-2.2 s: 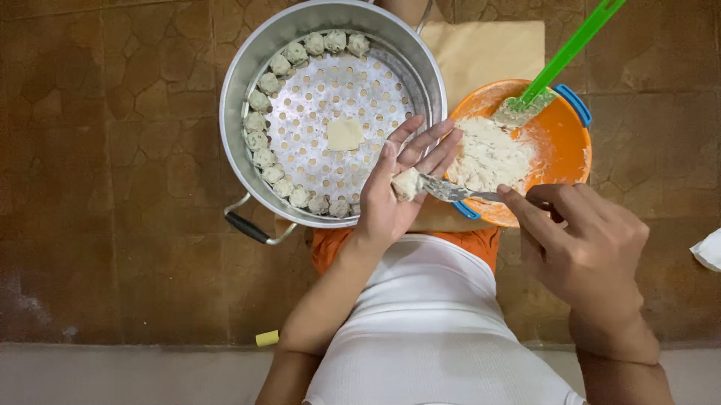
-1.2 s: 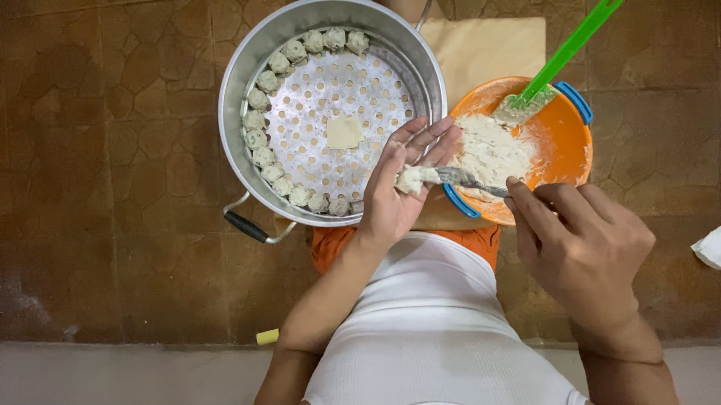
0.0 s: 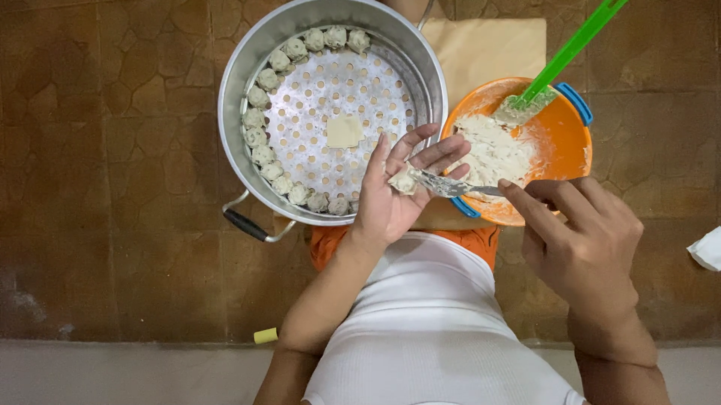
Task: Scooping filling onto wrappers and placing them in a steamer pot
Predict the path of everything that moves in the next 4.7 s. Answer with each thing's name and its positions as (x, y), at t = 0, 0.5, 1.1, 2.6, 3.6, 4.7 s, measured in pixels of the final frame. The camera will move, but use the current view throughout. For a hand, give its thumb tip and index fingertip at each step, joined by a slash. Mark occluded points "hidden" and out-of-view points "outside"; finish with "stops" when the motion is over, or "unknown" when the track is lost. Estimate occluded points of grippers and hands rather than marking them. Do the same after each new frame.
metal fork: (482, 190) (487, 196) (492, 194) (484, 198) (485, 190) (494, 201)
left hand: (388, 137)/(436, 130) (412, 157)/(420, 124) (422, 156)/(436, 133) (404, 151)/(416, 120) (400, 146)/(429, 122) (417, 157)/(423, 126)
right hand: (542, 194)/(503, 185) (548, 209)/(498, 190) (519, 187)/(507, 188) (544, 206)/(494, 195) (541, 203)/(501, 189) (557, 209)/(506, 199)

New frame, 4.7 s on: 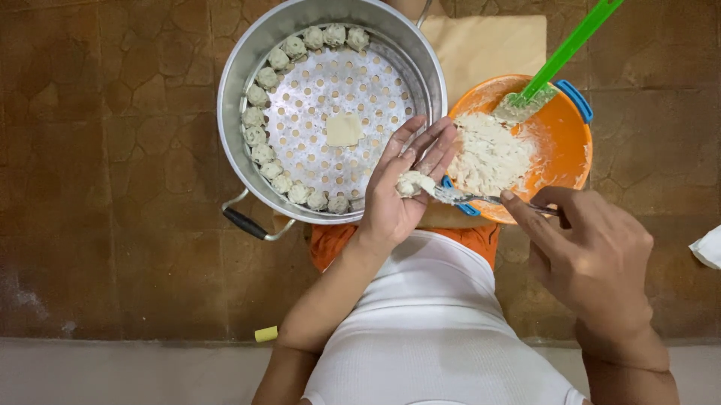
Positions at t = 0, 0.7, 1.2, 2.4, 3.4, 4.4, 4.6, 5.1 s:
metal fork: (493, 200) (491, 188) (598, 170) (613, 170) (642, 176) (641, 167) (632, 172) (511, 187)
dumpling with white filling: (411, 183) (412, 183) (411, 180) (427, 191) (428, 187) (430, 188) (430, 191) (437, 186)
left hand: (416, 155)/(423, 124) (412, 145)/(432, 124) (397, 136)/(433, 124) (429, 157)/(444, 137) (426, 152)/(448, 134) (427, 154)/(451, 136) (427, 154)/(451, 138) (431, 148)/(454, 119)
right hand: (557, 207)/(506, 198) (564, 201)/(508, 189) (631, 176)/(617, 169) (619, 165)/(619, 170) (653, 178)/(656, 183) (640, 157)/(668, 171) (645, 170)/(663, 176) (530, 183)/(528, 174)

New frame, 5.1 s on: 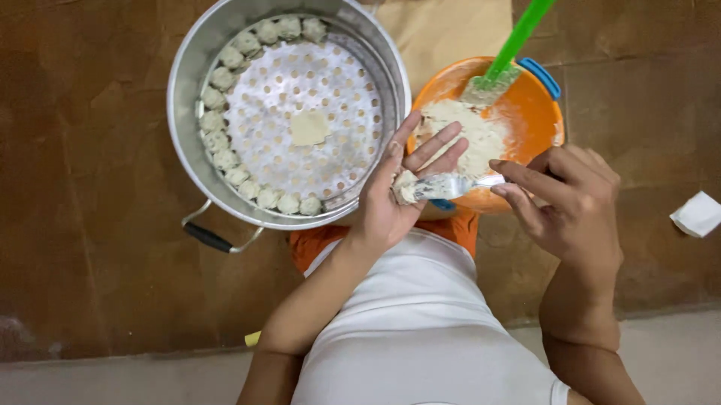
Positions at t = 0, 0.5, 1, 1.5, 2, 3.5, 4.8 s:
metal fork: (480, 183) (464, 189) (462, 182) (460, 190) (461, 193) (464, 190) (468, 181)
dumpling with white filling: (406, 187) (386, 188) (383, 185) (382, 186) (377, 192) (377, 187) (386, 184)
left hand: (396, 148)/(418, 116) (381, 153)/(393, 109) (379, 150)/(392, 111) (377, 149)/(387, 109) (345, 143)/(393, 110) (357, 142)/(396, 114) (381, 148)/(397, 121)
right hand: (499, 178)/(497, 168) (487, 185)/(488, 177) (503, 181)/(495, 182) (522, 188)/(476, 181) (531, 191)/(476, 184) (524, 182)/(483, 181) (537, 183)/(497, 185)

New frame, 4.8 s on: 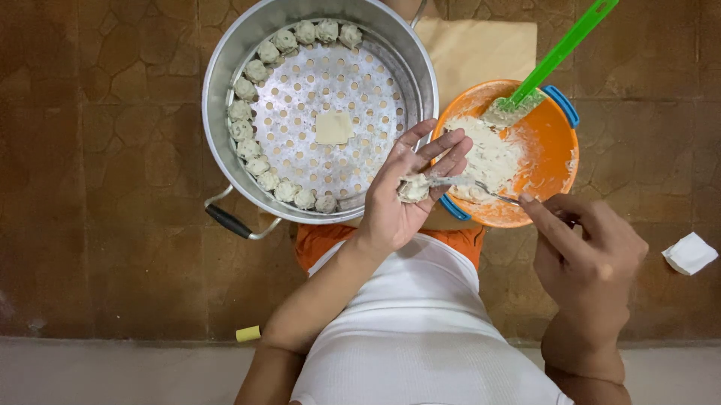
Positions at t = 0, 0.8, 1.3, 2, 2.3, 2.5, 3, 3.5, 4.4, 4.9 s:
metal fork: (493, 194) (475, 205) (478, 201) (477, 198) (497, 192) (493, 198) (488, 203) (493, 198) (465, 211) (463, 214)
left hand: (414, 152)/(432, 129) (422, 158)/(440, 134) (423, 158)/(442, 136) (417, 157)/(441, 134) (404, 151)/(432, 129) (394, 149)/(428, 127) (399, 152)/(413, 125) (379, 144)/(425, 123) (357, 148)/(424, 137) (353, 147)/(421, 138)
right hand: (561, 202)/(523, 201) (534, 211)/(494, 203) (542, 203)/(497, 197) (538, 198)/(500, 196) (551, 194)/(517, 191) (548, 199)/(513, 196) (529, 206)/(506, 206) (554, 200)/(511, 197) (494, 213)/(481, 212) (498, 221)/(479, 213)

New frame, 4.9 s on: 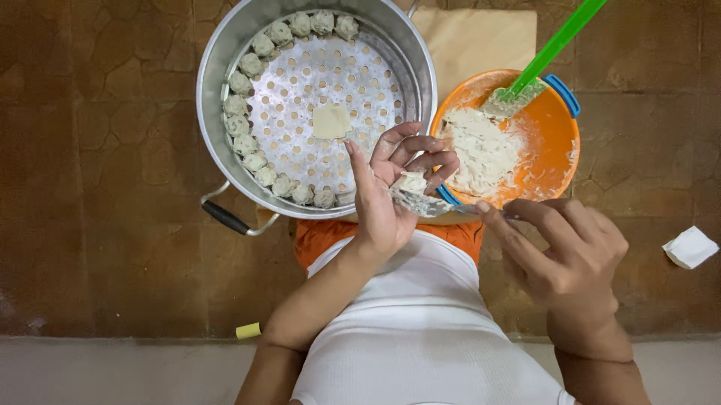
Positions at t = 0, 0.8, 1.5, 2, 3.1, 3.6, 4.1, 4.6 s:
metal fork: (462, 209) (462, 208) (467, 206) (480, 195) (462, 195) (473, 193) (488, 197) (494, 204)
dumpling with white filling: (411, 185) (409, 186) (406, 187) (403, 179) (393, 184) (397, 187) (403, 193) (404, 190)
left hand: (349, 143)/(418, 133) (350, 144)/(418, 133) (360, 140)/(416, 133) (355, 146)/(400, 117) (401, 160)/(399, 129) (393, 139)/(427, 122) (369, 157)/(414, 109) (407, 150)/(418, 114)
right hand: (497, 215)/(478, 208) (498, 210)/(481, 207) (516, 202)/(494, 203) (510, 192)/(502, 196) (506, 202)/(477, 190) (526, 194)/(491, 190) (537, 196)/(508, 192) (527, 197)/(512, 199)

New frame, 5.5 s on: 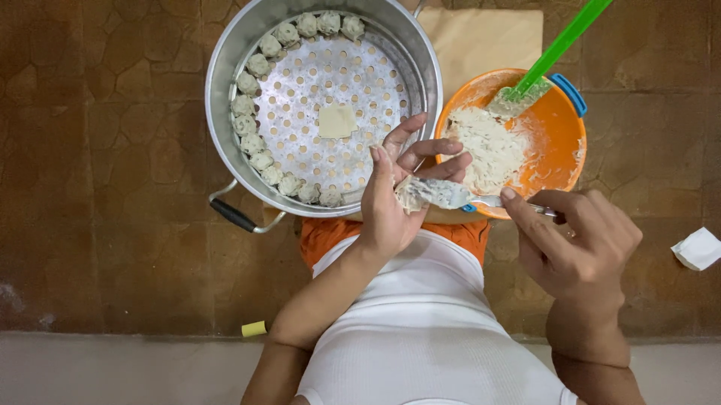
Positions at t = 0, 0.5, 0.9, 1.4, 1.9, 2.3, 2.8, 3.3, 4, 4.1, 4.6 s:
metal fork: (482, 200) (483, 200) (488, 198) (482, 200) (495, 195) (495, 193) (506, 188) (573, 160) (568, 144) (564, 142) (565, 138)
dumpling with white filling: (409, 195) (405, 190) (408, 188) (409, 196) (404, 190) (413, 192) (408, 183) (401, 174) (409, 172) stops
left hand: (374, 149)/(423, 121) (362, 150)/(413, 115) (401, 140)/(419, 114) (418, 159)/(423, 118) (401, 144)/(415, 113) (394, 143)/(440, 112) (396, 138)/(433, 121) (383, 137)/(418, 122) (403, 138)/(432, 128) stops
right hand: (526, 198)/(505, 194) (517, 198)/(502, 197) (532, 195)/(511, 195) (530, 200)/(503, 195) (536, 192)/(520, 194) (531, 189)/(516, 189) (541, 188)/(532, 187) (612, 164)/(610, 181) (601, 151)/(592, 173) (591, 147)/(581, 161) (587, 137)/(599, 143)

